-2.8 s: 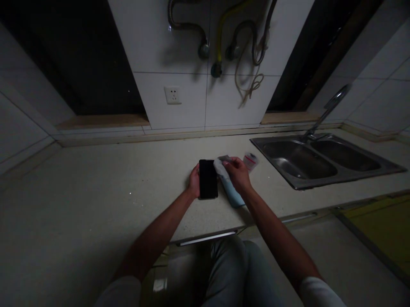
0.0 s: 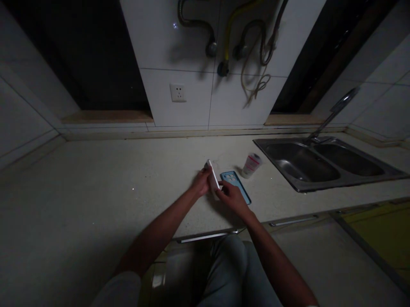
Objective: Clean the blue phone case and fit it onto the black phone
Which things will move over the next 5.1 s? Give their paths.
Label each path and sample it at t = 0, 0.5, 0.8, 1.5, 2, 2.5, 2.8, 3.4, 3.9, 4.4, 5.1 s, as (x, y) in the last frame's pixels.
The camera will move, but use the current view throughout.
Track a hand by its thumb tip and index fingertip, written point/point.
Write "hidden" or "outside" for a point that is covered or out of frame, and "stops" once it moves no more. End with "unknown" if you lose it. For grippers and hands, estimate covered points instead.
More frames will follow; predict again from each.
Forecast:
black smartphone with white back: (213, 178) (211, 181) (212, 184) stops
white cleaning wipe: (216, 195) (227, 182) (234, 174) (206, 171) (217, 173) (206, 180) (210, 176) (207, 182) (207, 185) stops
left hand: (211, 165)/(211, 168) (197, 162)/(215, 167) (200, 162)/(219, 171) (201, 163)/(220, 171) (204, 163)/(222, 171) (203, 163)/(220, 171) (204, 163)/(220, 171) (203, 163)/(221, 170) (204, 164)/(222, 172) stops
right hand: (214, 189)/(214, 186) (220, 182)/(219, 188) (236, 169)/(236, 160) (209, 184)/(199, 176) (225, 180)/(215, 172) (208, 185)/(199, 181) (219, 180)/(210, 176) (213, 188)/(205, 188) (216, 189)/(207, 189) stops

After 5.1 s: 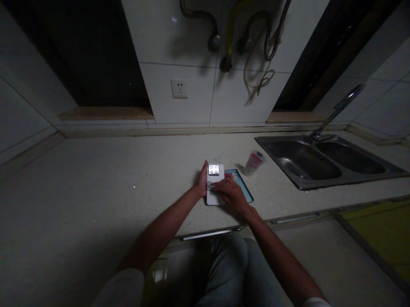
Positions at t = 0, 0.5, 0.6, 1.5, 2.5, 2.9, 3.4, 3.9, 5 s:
black smartphone with white back: (215, 183) (214, 186) (213, 183) (211, 178) (211, 177) (212, 178) (213, 176) (219, 173) (224, 185)
white cleaning wipe: (211, 186) (210, 171) (208, 177) (217, 187) (216, 190) (216, 193) (220, 195) (229, 190) hidden
left hand: (207, 162)/(226, 171) (207, 161)/(221, 168) (205, 161)/(222, 169) (206, 161)/(214, 168) (205, 159)/(210, 167) stops
right hand: (220, 190)/(211, 189) (212, 176)/(205, 173) (210, 183)/(203, 181) (225, 189)/(225, 179) (221, 188)/(215, 184) (221, 190)/(217, 187) (225, 191)/(219, 189) (227, 179)/(225, 180) (234, 183)/(234, 186)

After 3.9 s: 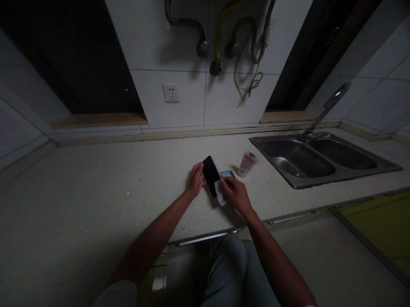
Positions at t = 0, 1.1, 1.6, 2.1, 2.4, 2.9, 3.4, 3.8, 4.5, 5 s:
black smartphone with white back: (211, 176) (218, 187) (212, 182) (211, 182) (211, 179) (211, 181) (210, 181) (214, 186) (208, 175) (205, 180)
blue phone case: (228, 178) (226, 188) (213, 185) (211, 184) (211, 181) (212, 183) (210, 183) (214, 187) (208, 177) (206, 181)
white cleaning wipe: (221, 193) hidden hidden hidden hidden (224, 176) hidden hidden (225, 175) (225, 175)
right hand: (220, 181)/(218, 183) (228, 185)/(229, 188) (218, 179)/(217, 178) unknown

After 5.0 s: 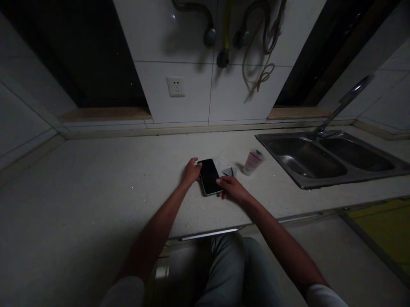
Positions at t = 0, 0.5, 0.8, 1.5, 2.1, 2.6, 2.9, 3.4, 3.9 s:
left hand: (201, 163)/(200, 160) (197, 165)/(197, 168) (199, 166)/(199, 168) (189, 164)/(188, 167) (197, 167)/(192, 174) (206, 169)/(200, 181) (214, 169)/(209, 168) (205, 162)/(214, 166) (201, 159)/(212, 165)
right hand: (215, 182)/(217, 186) (212, 184)/(215, 191) (216, 186)/(218, 190) (231, 186)/(236, 195) (222, 187)/(222, 187) (210, 184)/(211, 188) (214, 180)/(210, 174) (217, 174)/(219, 165) (218, 168)/(217, 164)

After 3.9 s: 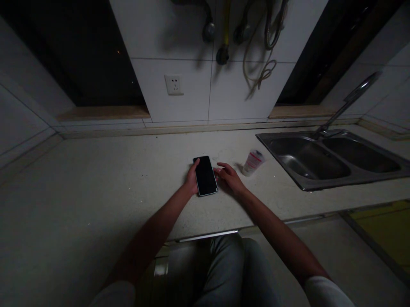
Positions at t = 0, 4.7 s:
blue phone case: (206, 177) (200, 166)
left hand: (199, 160)/(210, 166) (208, 175)/(204, 167)
right hand: (216, 169)/(216, 165) (210, 181)/(205, 173)

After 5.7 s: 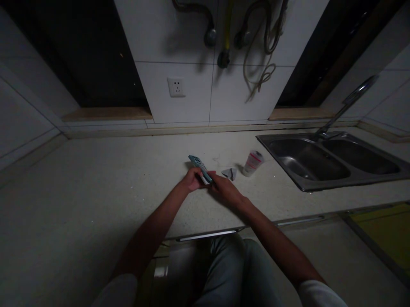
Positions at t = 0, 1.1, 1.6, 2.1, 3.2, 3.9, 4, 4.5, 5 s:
black smartphone with white back: (202, 176) (202, 168) (190, 165) (189, 167) (188, 169) (186, 173) (184, 175) (181, 177) (181, 177)
blue phone case: (201, 169) (221, 161) (220, 166) (211, 174) stops
clear bottle with pink label: (253, 163) (253, 163) (253, 163) (253, 163) (253, 163) (253, 163) (253, 163) (260, 159) (231, 169)
left hand: (201, 175)/(208, 170) (206, 176)/(202, 164) (196, 171)/(185, 163) (197, 171)/(183, 164) (194, 171)/(182, 168) (195, 171)/(190, 164) (195, 169)/(188, 167) (207, 166)/(205, 158) (224, 176)/(219, 167)
right hand: (212, 186)/(205, 175) (230, 168)/(239, 156) (229, 172)/(233, 161) (222, 177)/(222, 174) (218, 184)/(218, 178) (261, 167)/(269, 163) (261, 164)/(275, 160) (252, 161)/(258, 158) (233, 170)/(231, 167)

